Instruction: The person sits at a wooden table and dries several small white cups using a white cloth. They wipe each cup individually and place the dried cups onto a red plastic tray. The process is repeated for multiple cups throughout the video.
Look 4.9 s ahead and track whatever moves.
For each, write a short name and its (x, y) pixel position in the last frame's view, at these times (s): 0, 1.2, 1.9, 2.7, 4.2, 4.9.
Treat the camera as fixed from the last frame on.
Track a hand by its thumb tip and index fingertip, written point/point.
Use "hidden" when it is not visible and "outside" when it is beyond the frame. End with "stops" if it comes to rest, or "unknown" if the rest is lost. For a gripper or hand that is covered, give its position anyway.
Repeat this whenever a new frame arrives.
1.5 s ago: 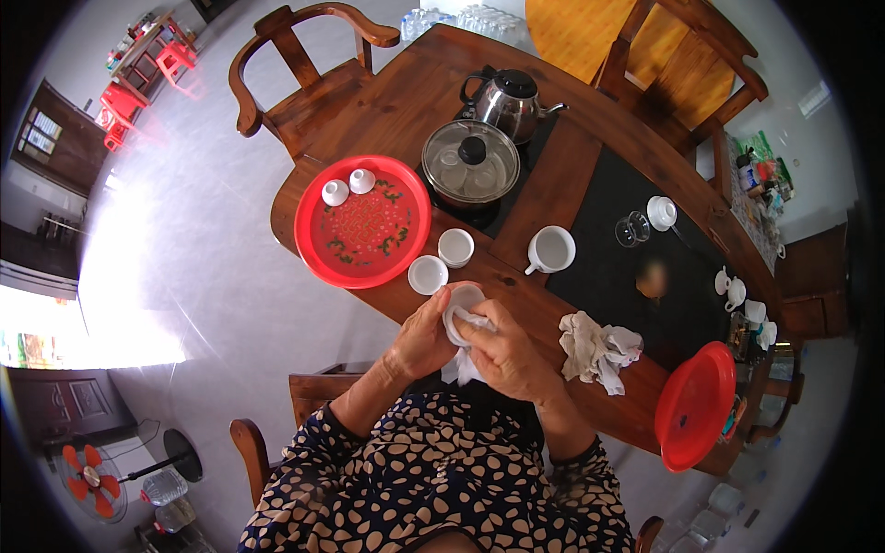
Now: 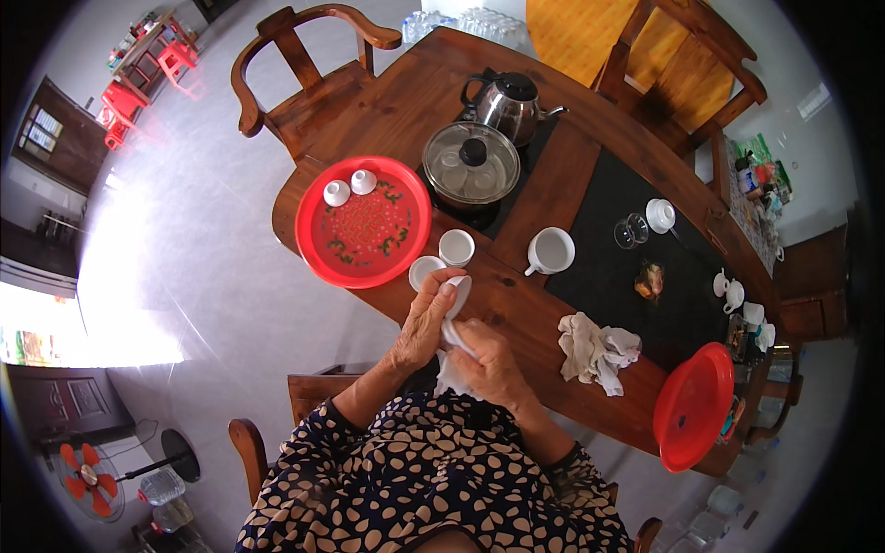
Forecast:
small white cup: (454, 299) (472, 323) (444, 305) (393, 275) (363, 181) (363, 181)
white cloth: (455, 357) (468, 350) (505, 327) (497, 319) (497, 319) (509, 326)
left hand: (450, 288)/(461, 273) (458, 305)/(483, 304) (419, 290)/(454, 281) (417, 283)/(383, 259) (367, 268)/(355, 253) (414, 276)/(403, 281)
right hand: (456, 347)/(447, 325) (475, 340)/(467, 316) (504, 335)/(511, 305) (408, 299)/(394, 254) (386, 195)/(384, 158) (514, 320)/(518, 304)

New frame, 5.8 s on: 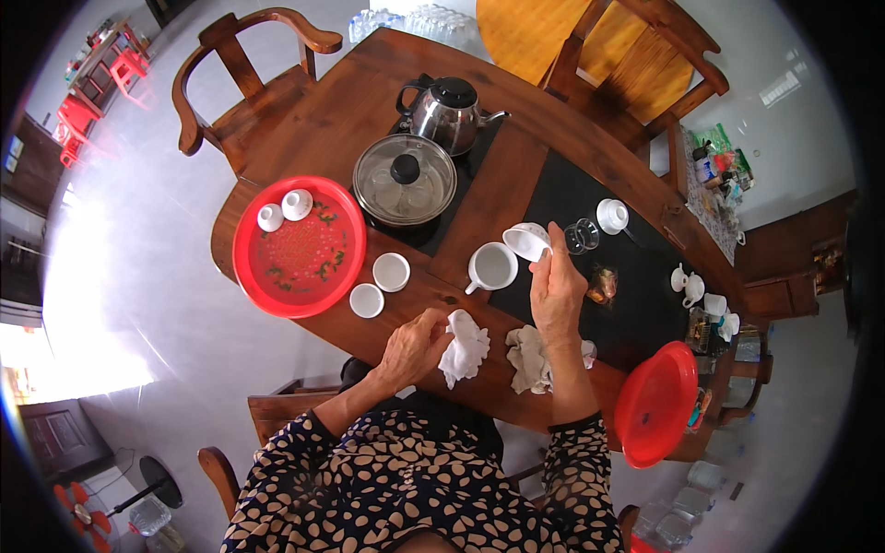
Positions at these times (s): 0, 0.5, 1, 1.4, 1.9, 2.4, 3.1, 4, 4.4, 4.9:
small white cup: (526, 242) (526, 250) (433, 307) (404, 310) (419, 329) (418, 325) (419, 329) (422, 352) (422, 360) (413, 339)
white cloth: (463, 347) (463, 346) (460, 351) (462, 327) (425, 326) (421, 321) (422, 335) (440, 331) (429, 323) (441, 335)
left hand: (450, 334)/(442, 319) (447, 328)/(439, 305) (425, 309)/(441, 302) (385, 307)/(411, 294) (396, 319)/(427, 307) (393, 317)/(426, 302) (394, 323)/(428, 308) (397, 323)/(432, 344) (395, 331)/(431, 342) (400, 351)/(411, 315)
right hand: (541, 253)/(553, 224) (540, 263)/(546, 237) (465, 329)/(468, 305) (461, 345)/(466, 320) (430, 355)/(420, 336) (421, 349)/(413, 328) (425, 349)/(425, 324) (430, 343)/(430, 318) (420, 347)/(416, 320) (429, 346)/(443, 328)

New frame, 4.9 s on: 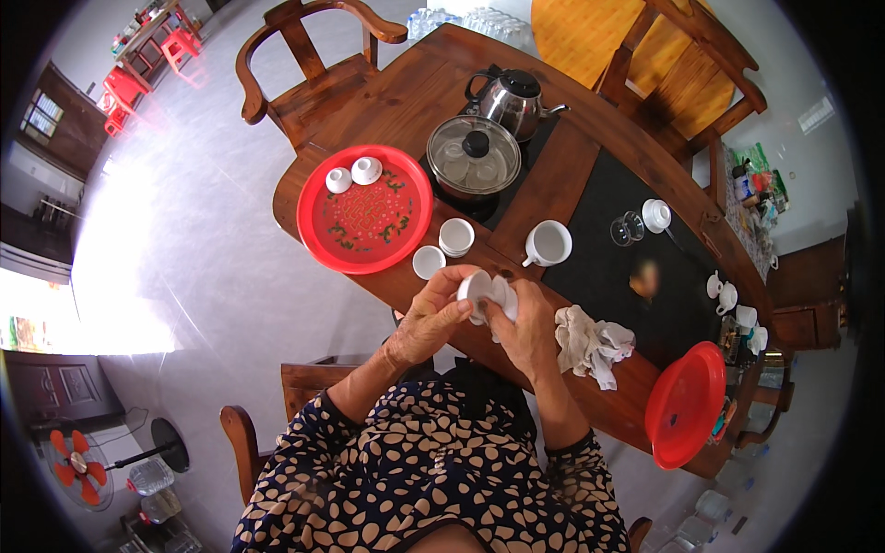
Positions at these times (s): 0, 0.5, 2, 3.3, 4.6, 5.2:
small white cup: (476, 294) (469, 295) (482, 305) (479, 300) (470, 287) (467, 266)
white cloth: (499, 299) (481, 308) (515, 288) (514, 291) (502, 284) (498, 281)
left hand: (465, 301)/(477, 270) (462, 307)/(476, 272) (480, 318)/(484, 310) (484, 319)/(478, 314) (463, 307)/(464, 303) (456, 282)/(461, 280)
right hand: (488, 305)/(503, 290) (476, 329)/(472, 295) (512, 277)/(505, 278) (503, 290)/(503, 274) (491, 281)/(490, 264) (487, 293)/(491, 269)

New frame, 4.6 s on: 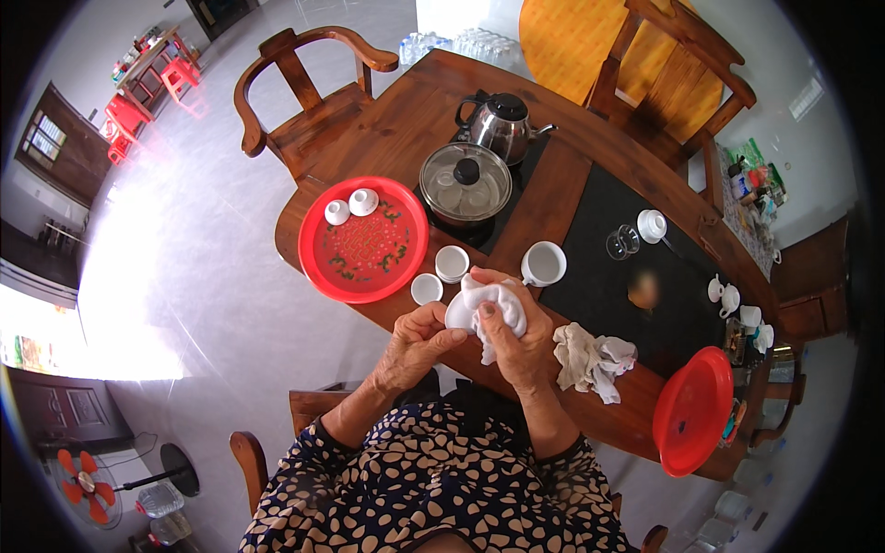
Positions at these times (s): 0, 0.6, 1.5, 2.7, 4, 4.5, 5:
small white cup: (465, 312) (460, 292) (467, 291) (464, 321) (453, 299) (452, 288) (456, 289)
white cloth: (494, 308) (491, 306) (494, 315) (488, 300) (480, 308) stops
left hand: (458, 332)/(459, 328) (450, 308)/(455, 306) (460, 316)/(463, 313) (468, 337)/(463, 330) (442, 313)/(463, 295) (440, 302)/(456, 286) (440, 297)/(447, 299)
right hand: (482, 306)/(481, 290) (480, 317)/(482, 294) (470, 328)/(477, 309) (473, 297)/(478, 285) (467, 309)/(470, 289) (457, 315)/(467, 286) (464, 313)/(473, 295)

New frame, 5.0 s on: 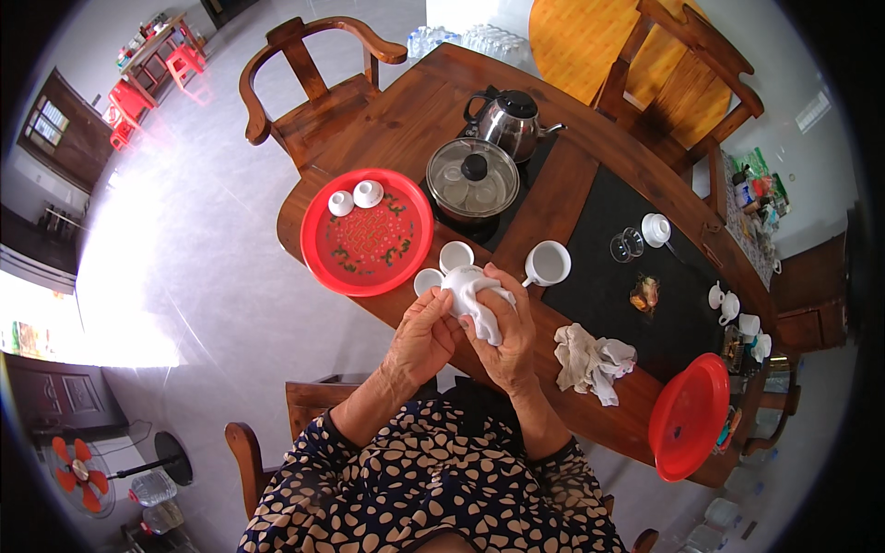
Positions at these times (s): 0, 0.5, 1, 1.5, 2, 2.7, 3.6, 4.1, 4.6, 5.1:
small white cup: (460, 286) (465, 285) (470, 293) (479, 326) (479, 329) (453, 299) (456, 320) (454, 311) (455, 323) (449, 319)
white cloth: (480, 303) (484, 302) (488, 296) (493, 292) (498, 299) (512, 297) (473, 315) (468, 348) (471, 321) (464, 334)
left hand: (444, 294)/(451, 296) (445, 295)/(459, 292) (459, 299)/(464, 309) (472, 320)/(478, 329) (468, 326)/(474, 331) (430, 284)/(462, 271) (437, 291)/(468, 293) (433, 287)/(454, 289) (444, 297)/(465, 300) (423, 275)/(471, 297)
right hand: (468, 310)/(478, 293) (465, 313)/(479, 293) (473, 306)/(481, 279) (482, 288)/(482, 286) (485, 301)/(486, 293) (494, 304)/(502, 281) (469, 320)/(468, 299) (456, 342)/(454, 325) (461, 328)/(458, 309) (456, 344)/(454, 329)

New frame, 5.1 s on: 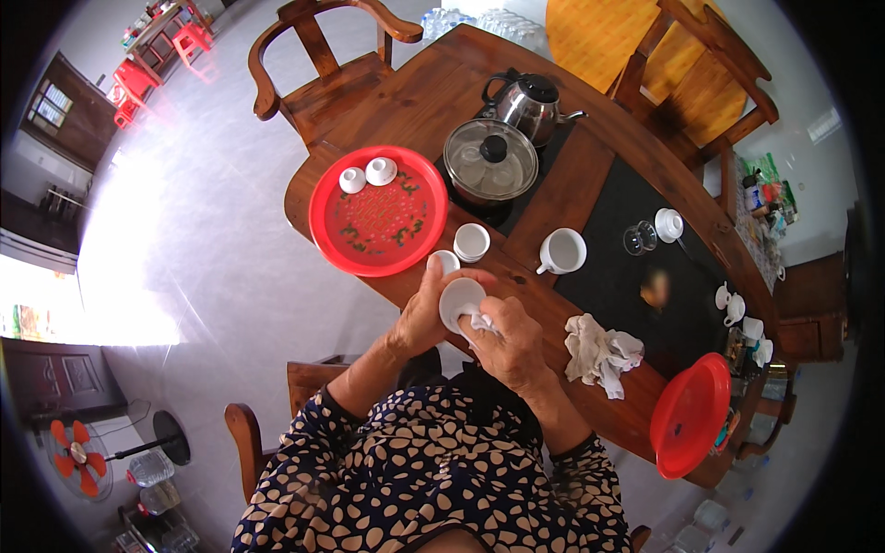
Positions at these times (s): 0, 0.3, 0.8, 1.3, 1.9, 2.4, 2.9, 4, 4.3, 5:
white cloth: (478, 319) (478, 315) (468, 312) (467, 305) (460, 305) (468, 297) (466, 291) (471, 306) (473, 304) (493, 295)
left hand: (438, 257)/(487, 281) (454, 271)/(481, 290) (439, 276)/(466, 274) (440, 273)/(471, 273) (427, 264)/(467, 269) (441, 270)/(470, 275) (436, 268)/(469, 272) (456, 276)/(469, 277) (471, 284)/(480, 279) (492, 311)/(497, 302)
right hand: (469, 330)/(469, 314) (470, 332)/(469, 310) (465, 335)/(454, 304) (465, 326)/(455, 295) (463, 331)/(443, 298) (474, 330)/(466, 292) (469, 321)/(458, 284) (467, 328)/(472, 301) (476, 301)/(480, 273) (472, 307)/(484, 274)

